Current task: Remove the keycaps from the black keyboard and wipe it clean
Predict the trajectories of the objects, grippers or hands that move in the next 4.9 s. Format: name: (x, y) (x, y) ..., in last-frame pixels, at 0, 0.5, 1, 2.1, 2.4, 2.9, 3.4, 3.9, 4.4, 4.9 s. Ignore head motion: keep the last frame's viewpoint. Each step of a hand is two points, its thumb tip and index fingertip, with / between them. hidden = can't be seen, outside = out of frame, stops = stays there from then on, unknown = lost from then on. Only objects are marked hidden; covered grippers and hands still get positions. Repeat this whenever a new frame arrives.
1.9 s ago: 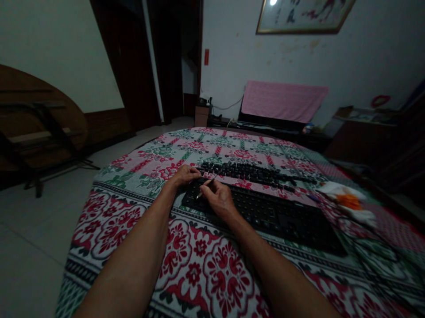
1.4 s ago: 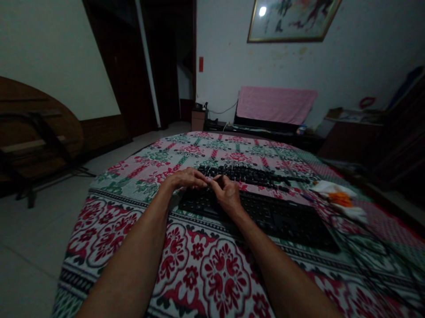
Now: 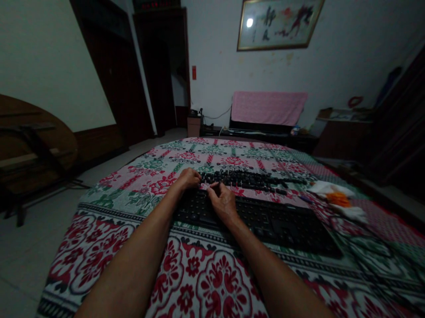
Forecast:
slim metal-tipped prying tool: (214, 185) (214, 185) (214, 185) (199, 198) (196, 200) (193, 205) (203, 199) (219, 181) (214, 186) (228, 184)
small black keycap: hidden hidden hidden hidden hidden hidden (195, 215) (211, 191) (206, 190) hidden
left hand: (197, 182)/(200, 181) (200, 183)/(202, 184) (199, 182)/(201, 182) (195, 188)/(195, 190) (194, 188)/(195, 190) (195, 189)/(195, 189) (196, 189)/(195, 191) (212, 189)/(208, 196) (210, 194)/(207, 197) unknown
right hand: (210, 188)/(209, 188) (210, 188)/(209, 188) (210, 187)/(210, 188) (195, 209)/(195, 208) (193, 211)/(194, 210) (192, 215)/(194, 215) (198, 199)/(199, 201) (213, 185)/(214, 186) (209, 191)/(209, 191) (221, 184)/(221, 184)

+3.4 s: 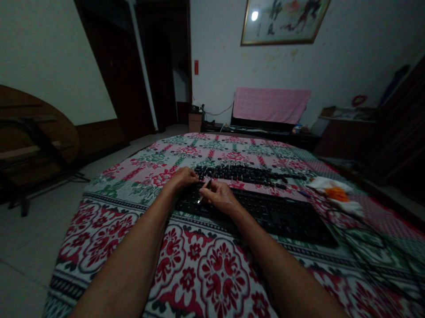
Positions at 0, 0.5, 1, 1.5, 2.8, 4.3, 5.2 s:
slim metal-tipped prying tool: (205, 190) (221, 174) (216, 178) (230, 177) (227, 176) (226, 195) (219, 200)
small black keycap: (197, 205) (212, 183) (208, 182) hidden (209, 178) hidden hidden
left hand: (198, 181)/(196, 183) (214, 181)/(210, 187) (212, 186)/(209, 189) unknown
right hand: (200, 190)/(201, 192) (215, 177)/(216, 178) (211, 182)/(211, 183) (222, 177)/(222, 177) (223, 178)/(223, 178) (222, 197)/(221, 196) (217, 205)/(217, 205)

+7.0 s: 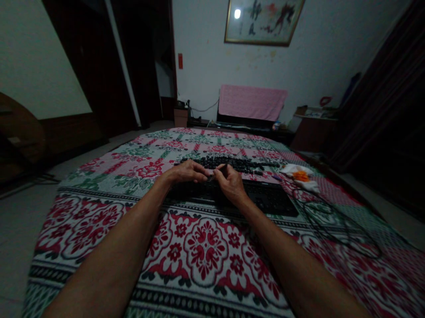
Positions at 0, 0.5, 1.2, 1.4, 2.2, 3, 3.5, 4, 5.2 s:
slim metal-tipped prying tool: (221, 168) (223, 169) (227, 169) (227, 171) (227, 170) (228, 171) (228, 171) (228, 171) (227, 186)
long black space bar: (207, 179) (206, 175) (203, 170) (207, 171) (208, 171) (212, 171) stops
left hand: (207, 181)/(210, 177) (204, 177)/(206, 174) (197, 168)/(198, 165) (201, 168)/(203, 164) (198, 162)/(202, 161) (205, 168)/(206, 171) (206, 171)/(206, 172) (203, 166)/(204, 168) (211, 181)/(216, 177)
right hand: (216, 170)/(216, 171) (218, 172)/(217, 172) (223, 171)/(223, 173) (223, 172)/(223, 173) (223, 173)/(223, 175) (224, 173)/(224, 174) (223, 173)/(223, 174) (224, 173)/(223, 174) (224, 191)/(223, 189)

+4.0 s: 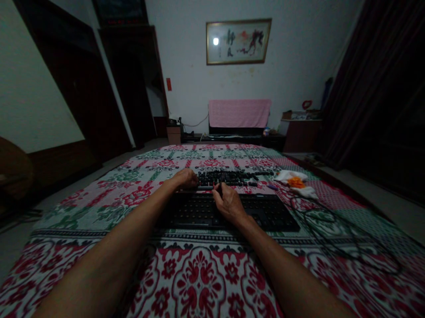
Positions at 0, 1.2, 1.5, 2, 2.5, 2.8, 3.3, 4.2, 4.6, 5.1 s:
slim metal-tipped prying tool: (218, 188) (218, 206) (218, 205) (214, 208) (211, 212) (218, 208) (228, 196) (231, 193) stops
small black keycap: hidden hidden hidden hidden hidden (218, 224) (217, 200) (214, 189) (219, 187) (218, 188)
left hand: (194, 184)/(196, 186) (203, 200)/(208, 195) (203, 200)/(208, 193) (203, 200)/(207, 194) (203, 200)/(206, 195) (204, 200)/(207, 194) (212, 201)/(215, 198) (212, 189)/(213, 186) (218, 185)/(218, 184) (218, 188)/(215, 187)
right hand: (215, 191)/(215, 192) (215, 213)/(215, 209) (216, 213)/(216, 211) (214, 217)/(214, 217) (214, 219)/(212, 220) (217, 211)/(216, 211) (223, 197)/(224, 198) (227, 196)/(227, 196) stops

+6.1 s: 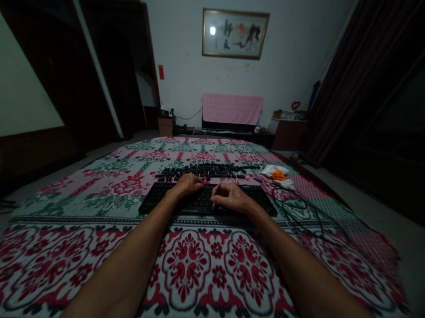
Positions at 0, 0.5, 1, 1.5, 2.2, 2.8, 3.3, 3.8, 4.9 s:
slim metal-tipped prying tool: (216, 192) (208, 197) (220, 187) (227, 178) (230, 178) (230, 178) (232, 179) (230, 178) (213, 192)
small black keycap: hidden hidden (215, 202) (220, 187) (217, 176) (214, 179) hidden hidden hidden
left hand: (202, 185)/(203, 185) (201, 185)/(203, 186) (202, 185)/(205, 184) (216, 191)/(218, 191) (216, 175)/(216, 172) (214, 180)/(211, 178) (211, 184)/(211, 186) (208, 185)/(211, 184) (202, 181)/(204, 181)
right hand: (212, 199)/(213, 199) (210, 205)/(211, 206) (216, 188)/(217, 191) (222, 181)/(222, 182) (226, 181)/(225, 181) (226, 181)/(225, 181) (227, 180)/(226, 181) (226, 181)/(225, 181) (211, 199)/(211, 199)

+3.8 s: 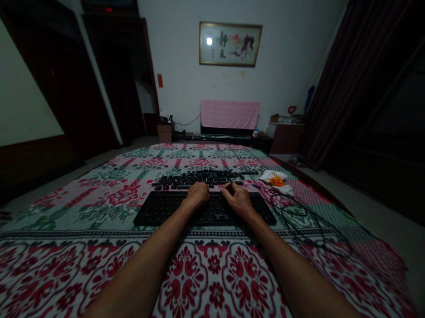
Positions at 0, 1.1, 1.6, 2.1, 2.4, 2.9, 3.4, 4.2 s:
slim metal-tipped prying tool: (227, 185) (209, 201) (215, 196) (227, 186) (225, 186) (233, 184) stops
wide black keycap: hidden hidden (211, 210) (218, 194) (218, 193) (213, 183) (219, 184) (215, 184)
left hand: (205, 193)/(208, 192) (199, 189)/(201, 189) (199, 189)/(201, 189) (215, 194)/(218, 193) (217, 197)/(218, 197) (211, 184)/(212, 181) (218, 184)/(219, 183) (212, 183)/(212, 185)
right hand: (223, 189)/(222, 189) (208, 209)/(208, 208) (212, 199)/(212, 200) (223, 186)/(223, 188) (221, 188)/(220, 189) (227, 185)/(227, 186) stops

